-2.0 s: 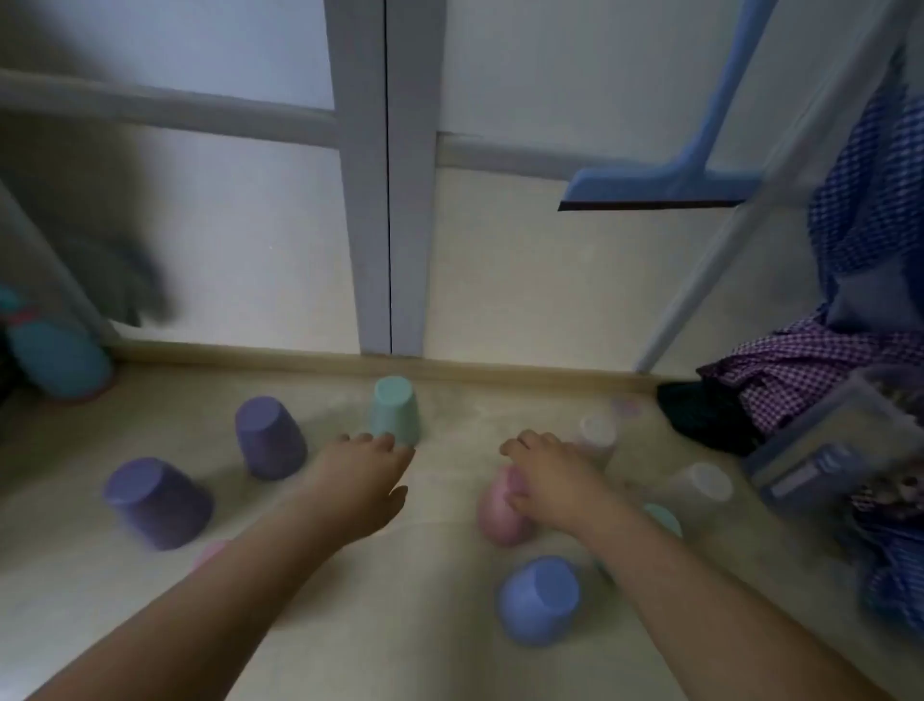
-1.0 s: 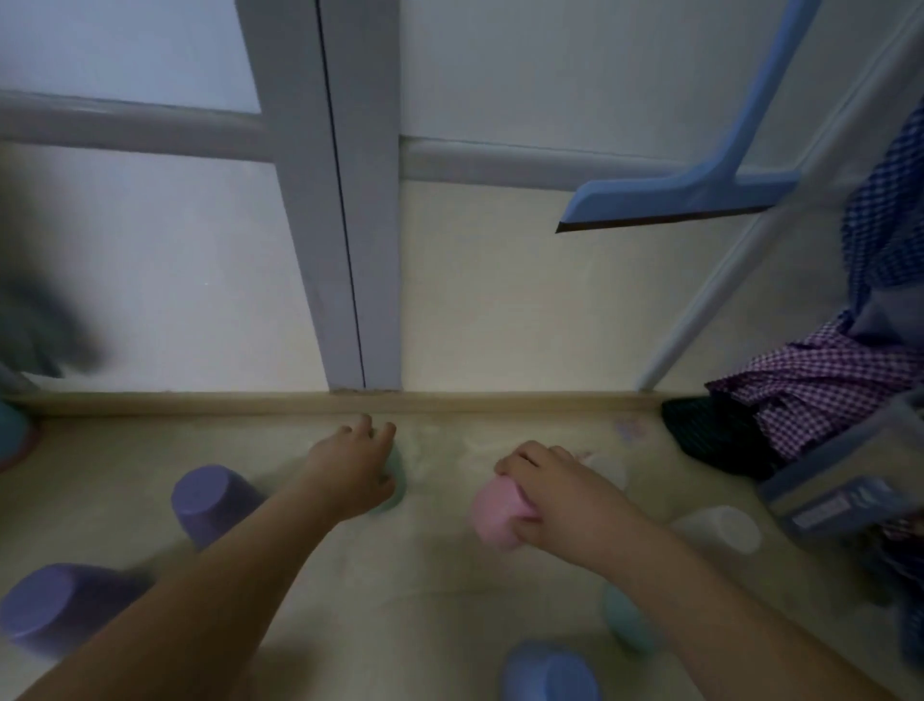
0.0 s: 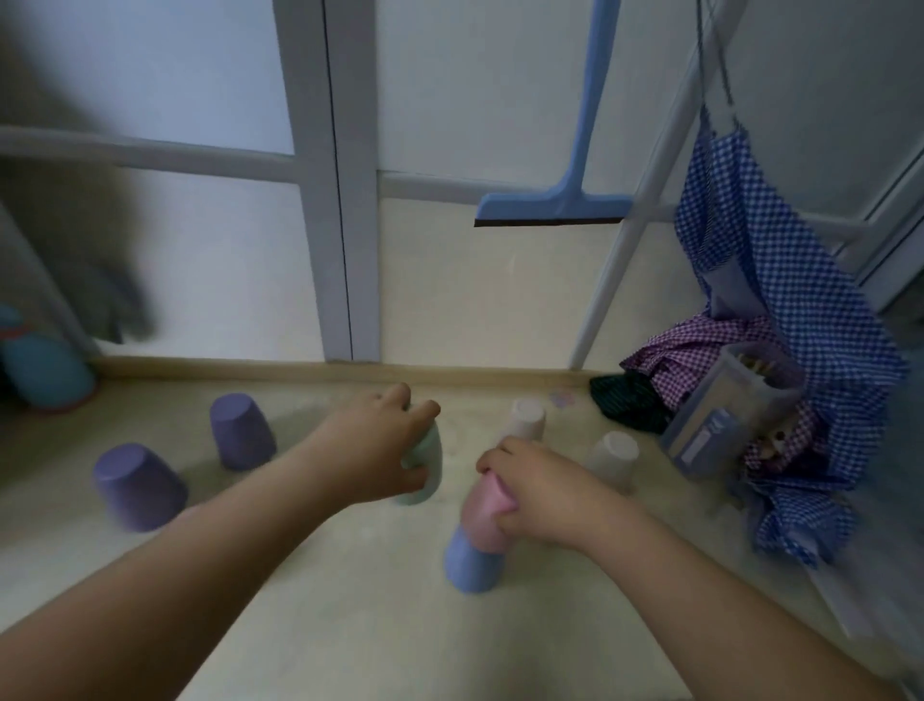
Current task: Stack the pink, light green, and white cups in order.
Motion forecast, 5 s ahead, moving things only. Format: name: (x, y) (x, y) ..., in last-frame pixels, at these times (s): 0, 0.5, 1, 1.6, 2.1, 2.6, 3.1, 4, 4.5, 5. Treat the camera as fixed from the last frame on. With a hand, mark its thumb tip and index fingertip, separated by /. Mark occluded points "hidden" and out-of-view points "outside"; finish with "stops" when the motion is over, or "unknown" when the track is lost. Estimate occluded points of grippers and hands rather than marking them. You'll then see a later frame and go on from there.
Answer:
pink plastic cup: (488, 513) (477, 535) (473, 565) stops
light green plastic cup: (419, 463) (446, 461) (496, 522) (481, 541) stops
light green plastic cup: (548, 493) (548, 493) (568, 506) (558, 504) (564, 497) (590, 522) (573, 408) (493, 494) (487, 530) (487, 530)
white plastic cup: (524, 422) (524, 422) (524, 422) (524, 422) (524, 422) (520, 436) (485, 355) (449, 409) (528, 488) (518, 482)
left hand: (426, 465)/(431, 406) (460, 466)/(459, 394) (516, 522)/(522, 462) (490, 429)/(487, 395) (515, 421)/(531, 378) (525, 435)/(538, 399) (491, 355)/(516, 293) (461, 408)/(484, 323) (545, 488)/(562, 419) (508, 377)/(510, 338)
right hand: (499, 512)/(477, 460) (488, 551)/(478, 475) (569, 533)/(571, 467) (561, 497)/(563, 449) (571, 491)/(569, 448) (586, 511)/(586, 458) (584, 411)/(574, 342) (519, 522)/(493, 427) (610, 524)/(593, 436) (623, 487)/(618, 431)

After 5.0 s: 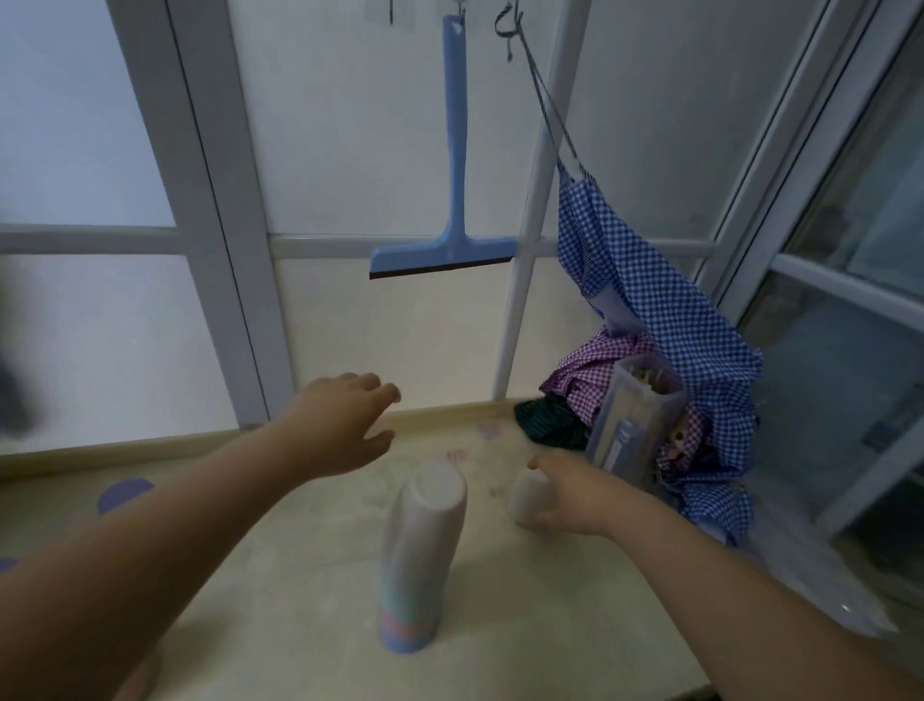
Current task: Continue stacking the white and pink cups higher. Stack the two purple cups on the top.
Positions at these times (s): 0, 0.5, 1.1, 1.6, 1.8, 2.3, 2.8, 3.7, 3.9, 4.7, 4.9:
white plastic cup: (531, 494) (532, 498) (402, 385) (231, 564) (219, 575) (276, 517) (459, 438) (423, 526) stops
pink plastic cup: (139, 676) (139, 676) (139, 676) (139, 676) (132, 664) (164, 556) (319, 427) (405, 391) (442, 433) (431, 486) (431, 486)
left hand: (402, 424)/(403, 385) (312, 512)/(317, 479) (216, 515)/(203, 499) (42, 652)/(30, 606) (72, 657)/(72, 608) (110, 553)/(86, 521) (300, 427)/(333, 345) (428, 393)/(426, 302) (477, 435)/(476, 357) (74, 628)/(52, 614) outside
right hand: (532, 513)/(525, 457) (525, 487)/(531, 455) (382, 383)/(370, 325) (187, 573)/(155, 521) (160, 584)/(146, 523) (211, 528)/(201, 457) (420, 446)/(392, 347) (457, 511)/(457, 396) (490, 518)/(492, 425) (206, 677)/(207, 616) (95, 612)/(104, 558)

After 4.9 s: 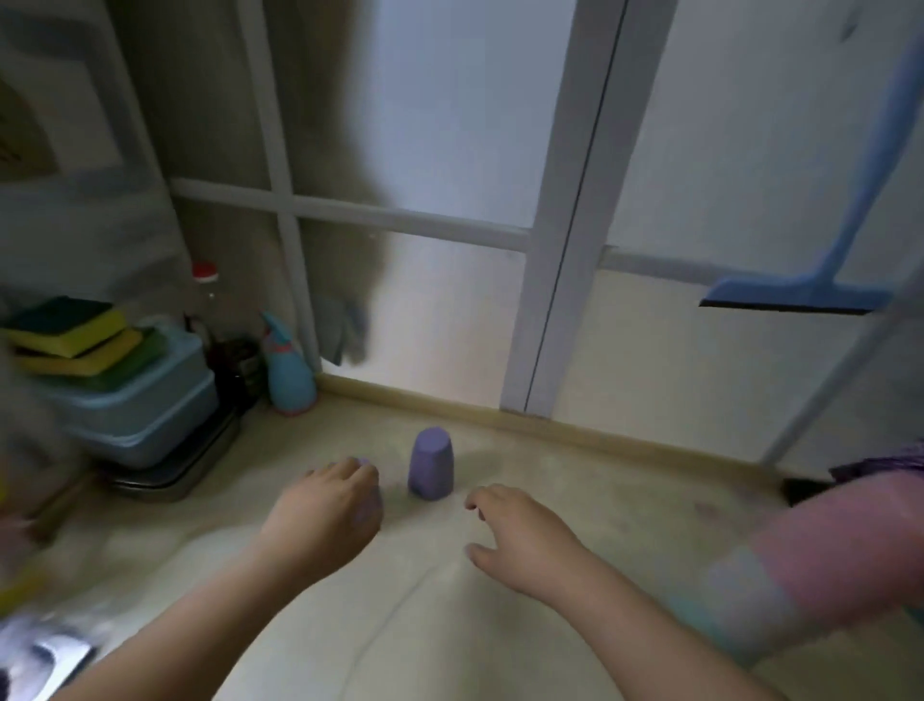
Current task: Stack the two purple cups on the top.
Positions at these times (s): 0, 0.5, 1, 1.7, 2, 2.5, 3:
purple plastic cup: (432, 463) (426, 464) (450, 450) outside outside outside outside
purple plastic cup: (367, 499) (352, 481) (370, 464) (820, 373) outside outside outside
left hand: (374, 516)/(362, 515) (354, 482)/(355, 466) (382, 465)/(384, 430) (875, 342)/(904, 241) outside outside outside
right hand: (465, 538)/(464, 496) (415, 450)/(422, 416) (443, 446)/(445, 407) outside outside outside outside

